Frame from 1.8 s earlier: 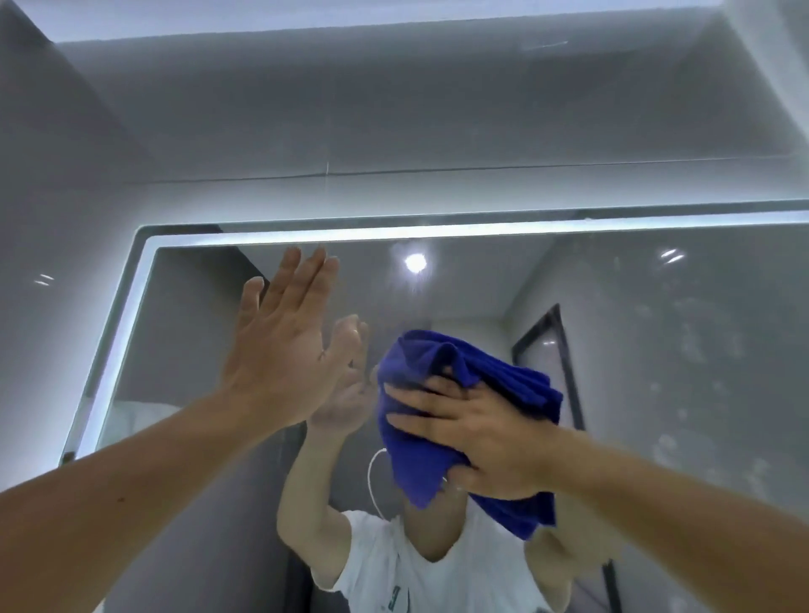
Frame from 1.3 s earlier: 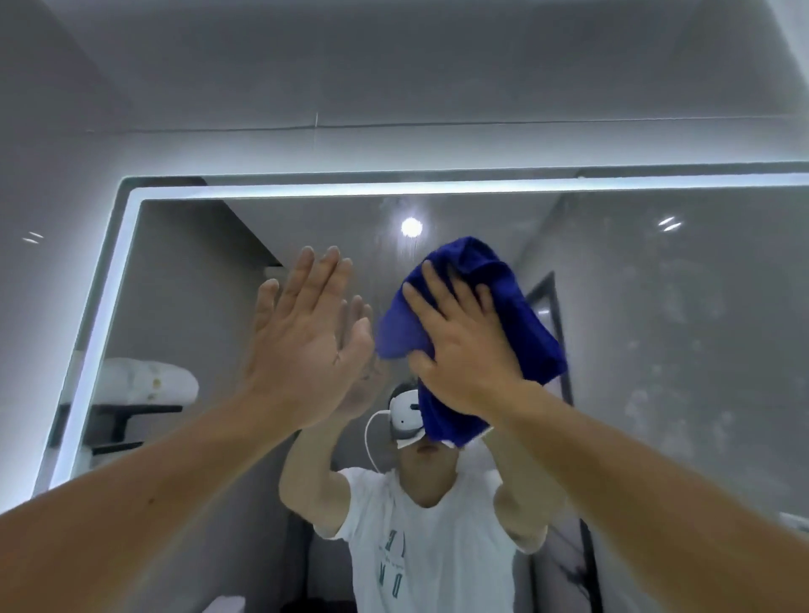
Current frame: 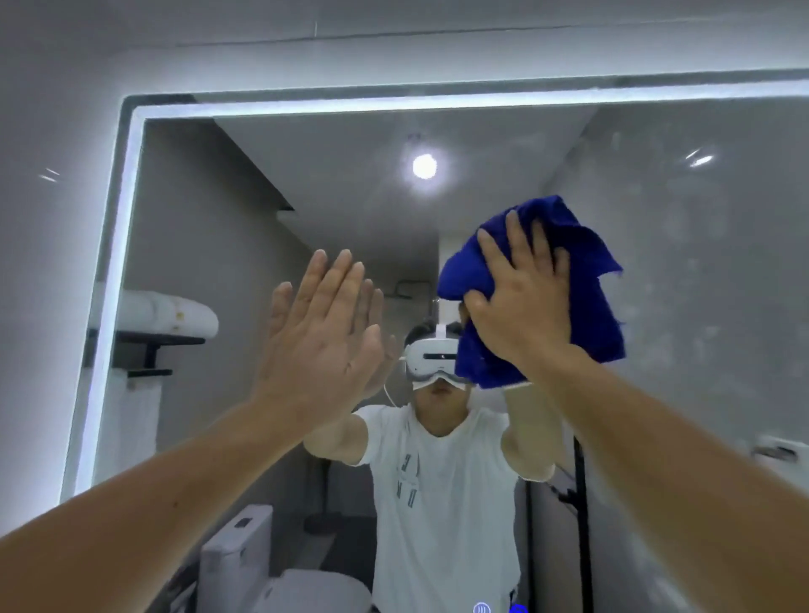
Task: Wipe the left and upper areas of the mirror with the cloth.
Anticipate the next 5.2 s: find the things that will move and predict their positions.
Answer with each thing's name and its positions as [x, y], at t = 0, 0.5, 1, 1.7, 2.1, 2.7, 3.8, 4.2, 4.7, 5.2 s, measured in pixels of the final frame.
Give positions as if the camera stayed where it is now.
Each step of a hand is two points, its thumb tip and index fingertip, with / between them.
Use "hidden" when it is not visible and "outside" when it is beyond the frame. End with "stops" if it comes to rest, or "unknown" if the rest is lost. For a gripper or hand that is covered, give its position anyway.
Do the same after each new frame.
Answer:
blue cloth: [531, 291] [570, 493] [488, 308] [558, 399] [649, 566] [478, 570] [518, 555] [518, 594] [557, 458] outside
left hand: [370, 323]/[354, 259] [397, 382]/[381, 321] [401, 362]/[375, 295] [461, 411]/[421, 345] [449, 464]/[425, 397] [415, 481]/[388, 408] [427, 489]/[398, 412] [412, 528]/[385, 447] [412, 526]/[381, 451] [435, 552]/[409, 470]
right hand: [472, 289]/[483, 231] [539, 542]/[493, 483] [433, 324]/[426, 266] [492, 411]/[498, 346] [595, 592]/[562, 527] outside/[400, 586] [503, 591]/[436, 560] outside/[440, 581] [517, 493]/[478, 447] outside

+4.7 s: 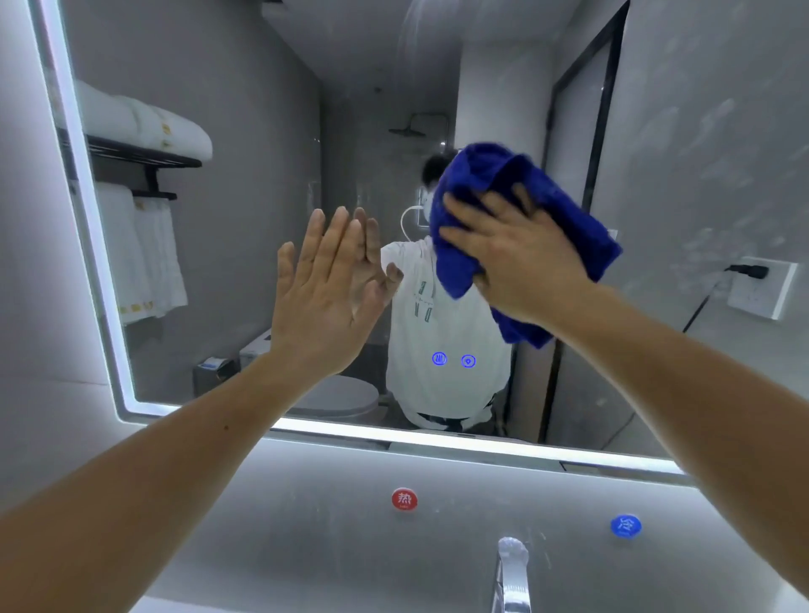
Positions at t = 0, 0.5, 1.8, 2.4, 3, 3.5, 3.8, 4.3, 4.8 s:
blue cloth: [518, 236] [556, 406] [424, 417] [399, 275] [507, 428] [535, 436] [588, 342] [578, 423] [543, 316]
left hand: [374, 276]/[351, 220] [392, 296]/[376, 237] [309, 317]/[294, 263] [295, 298]/[275, 249] [351, 336]/[343, 283] [424, 335]/[414, 275] [468, 323]/[461, 264] [485, 307]/[471, 249] [454, 249]/[428, 189]
right hand: [476, 266]/[446, 227] [519, 422]/[510, 377] [397, 452]/[388, 392] [354, 282]/[354, 227] [480, 454]/[451, 411] [498, 460]/[480, 413] [542, 339]/[544, 294] [537, 445]/[523, 397] [495, 330]/[493, 274]

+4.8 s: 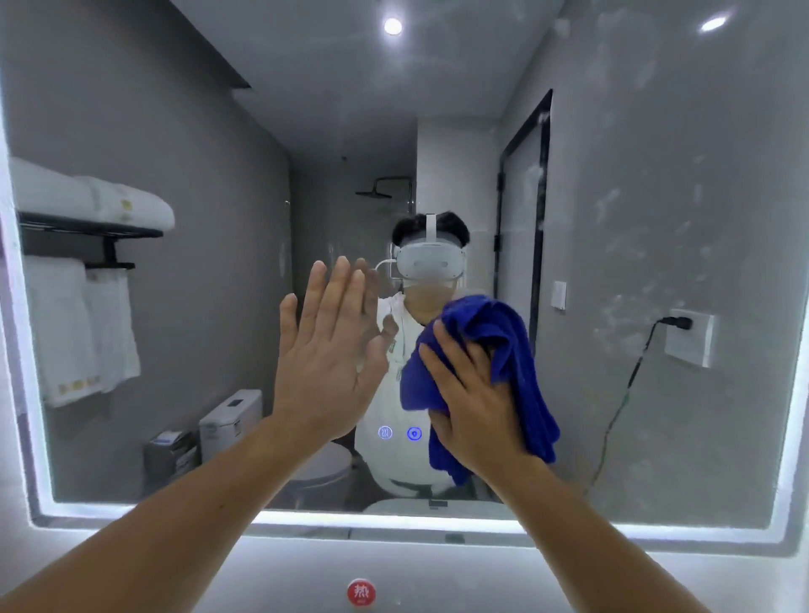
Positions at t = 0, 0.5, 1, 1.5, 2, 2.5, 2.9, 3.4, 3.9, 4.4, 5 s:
blue cloth: [479, 383] [443, 269] [538, 275] [495, 329] [489, 207] [554, 195] [466, 261] [487, 116] [512, 214] [443, 170] [450, 100]
left hand: [377, 329]/[354, 271] [337, 294]/[317, 236] [338, 275]/[323, 223] [356, 264]/[342, 203] [367, 219]/[347, 161] [373, 199]/[353, 145] [370, 184]/[348, 121] [343, 147]/[324, 80] [349, 137]/[330, 63] [347, 112]/[324, 36] [331, 103]/[312, 29]
right hand: [436, 399]/[429, 343] [391, 274]/[395, 217] [493, 268]/[492, 218] [457, 353]/[435, 300] [434, 207]/[437, 147] [495, 196]/[494, 138] [416, 289]/[390, 237] [432, 101]/[442, 35] [465, 239]/[434, 190] [388, 171]/[377, 101] [393, 92]/[389, 22]

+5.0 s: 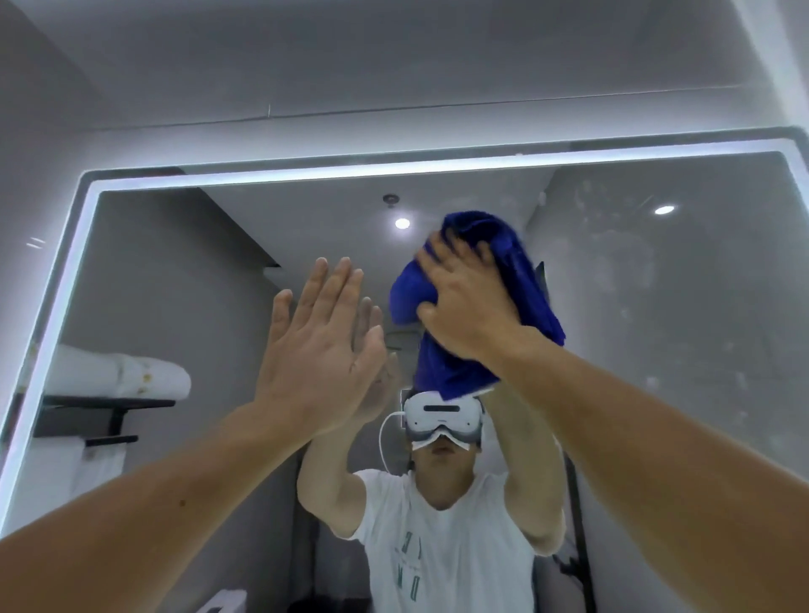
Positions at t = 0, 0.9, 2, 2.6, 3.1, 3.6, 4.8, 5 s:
blue cloth: [474, 303] [440, 346] [516, 297] [465, 349] [535, 231] [567, 235] [567, 364] [599, 324]
left hand: [372, 325]/[355, 263] [360, 299]/[342, 237] [358, 286]/[343, 226] [368, 298]/[350, 240] [395, 289]/[381, 227] [417, 249]/[394, 200] [405, 321]/[384, 262] [462, 368]/[438, 308]
right hand: [422, 300]/[416, 247] [389, 354]/[367, 296] [481, 291]/[461, 236] [417, 365]/[391, 308] [499, 204]/[500, 174] [531, 222]/[515, 179] [518, 383]/[480, 332] [539, 324]/[529, 271]

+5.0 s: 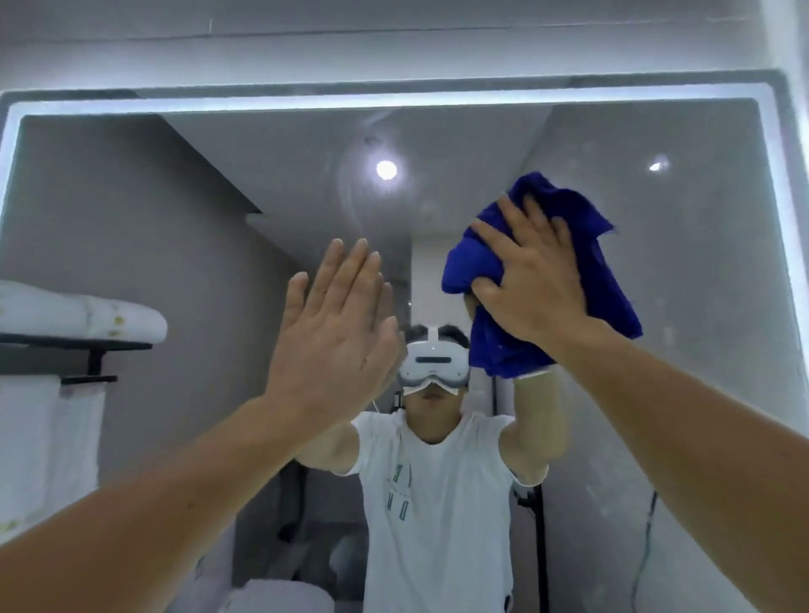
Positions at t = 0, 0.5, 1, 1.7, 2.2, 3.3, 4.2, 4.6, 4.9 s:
blue cloth: [538, 278] [534, 577] [554, 540] [490, 541] [408, 522] [408, 546] [520, 475] outside [604, 578]
left hand: [386, 316]/[370, 256] [439, 429]/[414, 363] [362, 470]/[341, 400] [277, 509]/[263, 423] [266, 484]/[247, 408] [257, 513]/[239, 431] [276, 515]/[261, 440] [353, 546]/[341, 466] [407, 558]/[390, 479]
right hand: [479, 277]/[476, 222] outside/[447, 538] [504, 562]/[466, 500] [446, 571]/[406, 521] [394, 560]/[335, 541] [409, 602]/[345, 565] [475, 488]/[450, 434] outside [558, 593]/[522, 535]

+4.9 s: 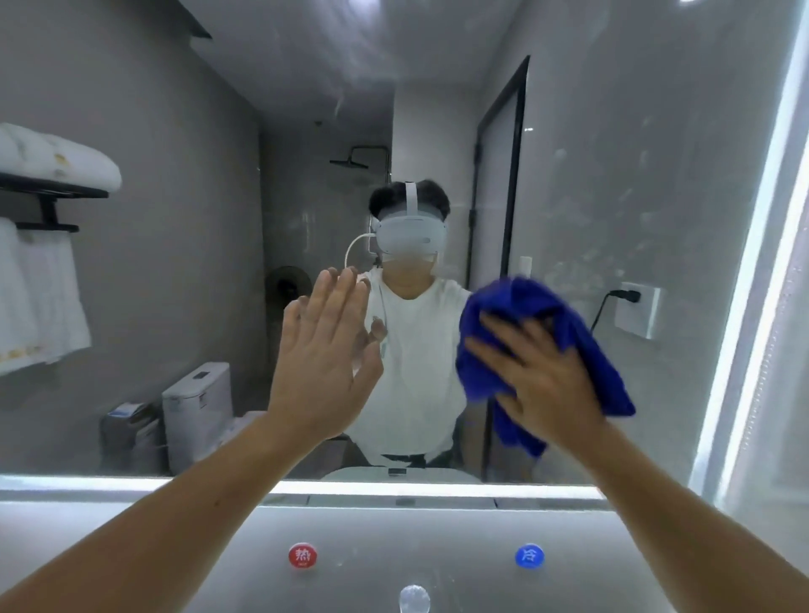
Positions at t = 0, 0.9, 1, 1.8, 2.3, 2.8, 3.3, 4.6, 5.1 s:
blue cloth: [536, 359] [620, 374] [601, 355] [598, 333] [614, 329] [518, 331] [528, 169] [570, 51] [561, 147]
left hand: [376, 333]/[362, 279] [454, 342]/[441, 285] [464, 344]/[451, 287] [493, 345]/[484, 285] [462, 287]/[434, 226] [437, 243]/[416, 177] [432, 170]/[408, 114] [408, 29]/outside [406, 14]/outside
right hand: [498, 372]/[475, 331] [569, 364]/[572, 324] [558, 335]/[572, 297] [547, 321]/[562, 272] [568, 317]/[577, 267] [475, 353]/[452, 304] [478, 155]/[493, 90] [523, 16]/outside [505, 147]/[493, 65]

